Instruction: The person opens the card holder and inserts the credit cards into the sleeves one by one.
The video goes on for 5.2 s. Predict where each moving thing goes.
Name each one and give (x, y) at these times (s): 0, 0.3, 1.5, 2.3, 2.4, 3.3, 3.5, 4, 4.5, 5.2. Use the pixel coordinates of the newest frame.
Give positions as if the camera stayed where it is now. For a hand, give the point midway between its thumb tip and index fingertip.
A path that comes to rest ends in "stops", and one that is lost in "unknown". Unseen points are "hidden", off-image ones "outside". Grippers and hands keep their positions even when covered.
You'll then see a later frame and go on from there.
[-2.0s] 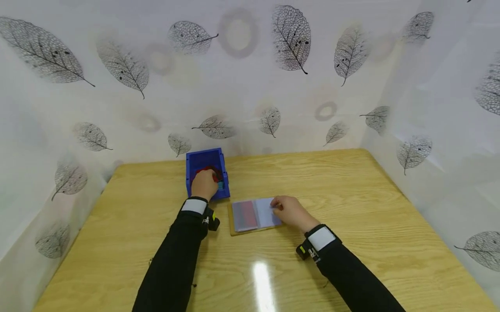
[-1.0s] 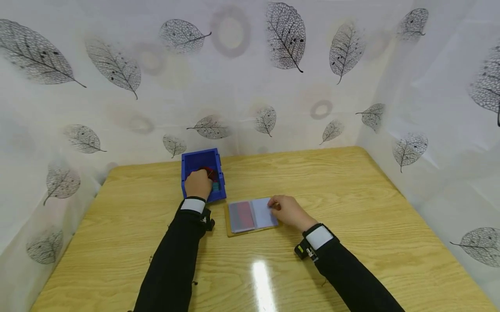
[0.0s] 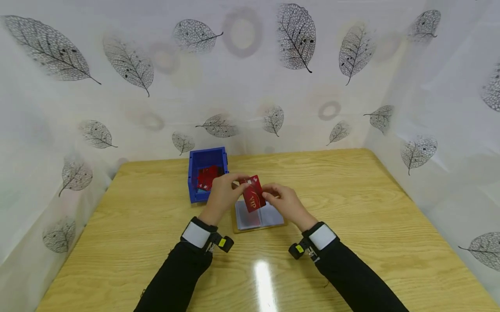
yellow card holder with clear sleeves: (259, 215) (259, 215) (258, 214) (258, 214) (258, 214) (260, 213) (260, 214) (258, 213) (256, 213) (248, 218)
red VIP card: (253, 193) (258, 198) (266, 209) (266, 212) (267, 214) (263, 209) (260, 211) (249, 214) (247, 213) (238, 219)
left hand: (248, 180) (253, 184) (249, 214) (249, 214) (249, 214) (250, 215) (250, 215) (249, 214) (249, 214) (235, 208)
right hand: (262, 192) (265, 195) (273, 206) (273, 211) (273, 212) (269, 207) (265, 210) (258, 214) (256, 213) (267, 217)

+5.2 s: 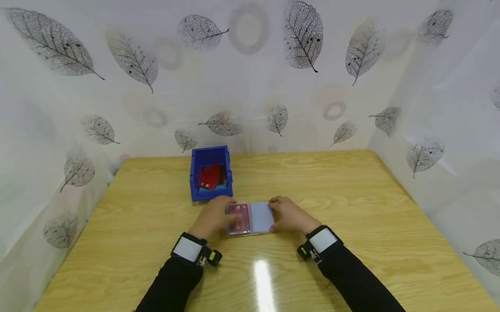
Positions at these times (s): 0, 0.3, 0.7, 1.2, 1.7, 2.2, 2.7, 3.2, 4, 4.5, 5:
red VIP card: hidden hidden hidden hidden (217, 163) (230, 175) (243, 208) (245, 214) (247, 215) (251, 215) (263, 216)
left hand: (237, 207) (224, 179) (222, 179) (221, 181) (215, 170) (225, 176) (239, 205) (240, 205) (243, 206) (247, 209) (257, 211)

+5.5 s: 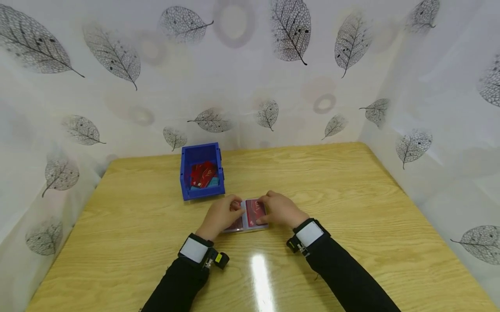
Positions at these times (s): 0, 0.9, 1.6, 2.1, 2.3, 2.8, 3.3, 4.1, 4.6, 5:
left hand: (242, 207) (238, 217) (245, 215) (240, 210) (238, 211) (238, 208) (227, 194) (207, 181) (202, 174) (208, 167)
right hand: (257, 213) (259, 212) (263, 195) (247, 201) (245, 206) (244, 217) (269, 208) (270, 212) (269, 211) (267, 207)

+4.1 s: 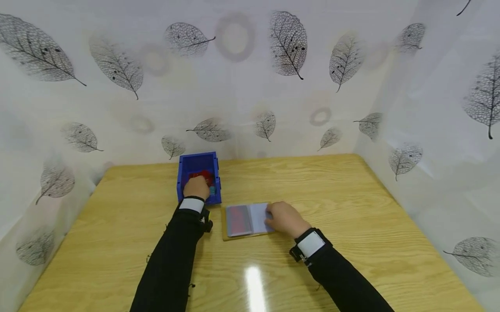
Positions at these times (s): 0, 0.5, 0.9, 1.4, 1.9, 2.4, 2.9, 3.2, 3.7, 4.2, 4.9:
red card with black stripe: hidden (204, 176) (211, 173) (243, 205) (254, 203) (257, 207) (258, 209) (256, 212) (252, 216) (244, 218) (235, 222)
left hand: (205, 189) (200, 182) (207, 175) (238, 205) (238, 221) (237, 222) unknown
right hand: (267, 220) (266, 220) (264, 216) (250, 203) (259, 201) (264, 203) (264, 205) (262, 207) (260, 209) (248, 210) (236, 215)

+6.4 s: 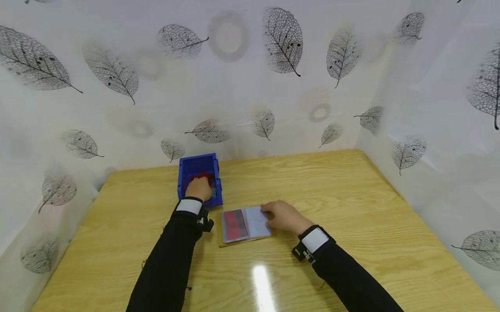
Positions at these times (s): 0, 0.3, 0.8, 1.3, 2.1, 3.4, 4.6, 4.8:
red VIP card: hidden hidden (210, 180) (207, 176) (236, 199) (240, 221) (248, 221) (249, 220)
left hand: (208, 188) (204, 190) (205, 189) (201, 186) (231, 205) (234, 212) (241, 214) (242, 215)

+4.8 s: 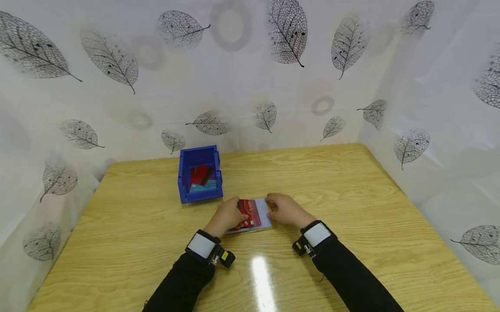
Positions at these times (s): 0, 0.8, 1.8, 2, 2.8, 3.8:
left hand: (243, 208) (250, 208) (252, 208) (253, 210) (247, 205) (218, 202)
right hand: (266, 207) (266, 207) (263, 210) (262, 210) (263, 209) (285, 207)

